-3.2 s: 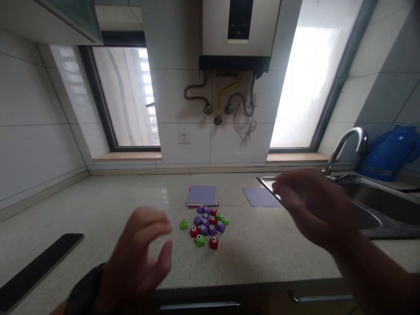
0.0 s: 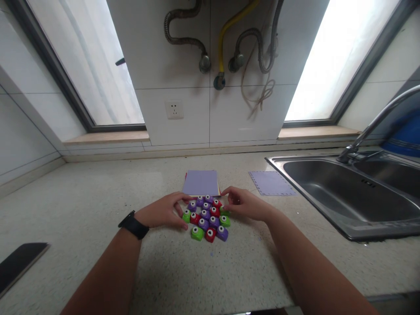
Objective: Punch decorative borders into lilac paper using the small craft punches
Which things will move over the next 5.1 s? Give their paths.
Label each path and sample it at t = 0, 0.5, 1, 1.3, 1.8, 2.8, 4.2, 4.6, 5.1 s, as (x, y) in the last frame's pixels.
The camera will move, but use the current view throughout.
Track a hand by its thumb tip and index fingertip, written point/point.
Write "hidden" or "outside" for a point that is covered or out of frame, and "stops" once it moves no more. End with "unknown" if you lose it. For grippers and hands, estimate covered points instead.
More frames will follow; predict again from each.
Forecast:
lilac paper sheet: (201, 182) (202, 182) (200, 182) (198, 179) (194, 181) (207, 166) (169, 169) (201, 183) (201, 191)
left hand: (188, 226)/(193, 200) (186, 186)/(182, 191) (185, 189)/(181, 190) (181, 184)/(179, 186) (176, 183)/(176, 184) (198, 177)/(193, 175) (167, 188)/(167, 181) (186, 193)/(187, 193) (189, 197)/(191, 199)
right hand: (225, 209)/(221, 199) (226, 199)/(224, 199) (226, 200)/(224, 200) (227, 200)/(224, 200) (227, 199)/(224, 199) (225, 204)/(222, 203) (228, 196)/(226, 197) (223, 190)/(222, 197) (216, 194)/(217, 195)

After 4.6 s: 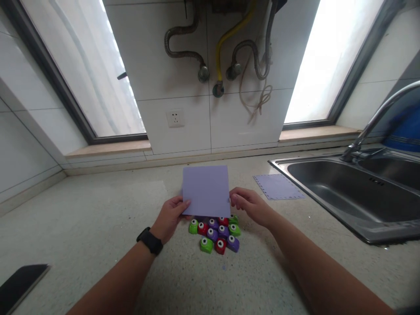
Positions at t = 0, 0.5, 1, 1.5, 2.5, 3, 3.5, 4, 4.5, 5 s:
lilac paper sheet: (206, 191) (206, 199) (198, 193) (193, 190) (191, 189) (192, 190) (195, 192) (200, 200) stops
green craft punch: (233, 220) (233, 220) (233, 220) (233, 220) (233, 219) (233, 218) (235, 202) (237, 184) (240, 182) (236, 184)
left hand: (191, 202)/(192, 202) (195, 206)/(197, 208) (191, 201)/(192, 200) (187, 198)/(188, 196) (186, 197)/(185, 196) (186, 198)/(186, 196) (189, 200)/(189, 198) (193, 206)/(194, 202) stops
right hand: (230, 197)/(228, 204) (223, 202)/(223, 202) (233, 225)/(232, 222) (228, 209)/(225, 207) (220, 211)/(216, 207) (235, 222)/(234, 217) (237, 207)/(236, 203) (240, 189)/(239, 181) (241, 188)/(243, 178) (236, 192)/(237, 183)

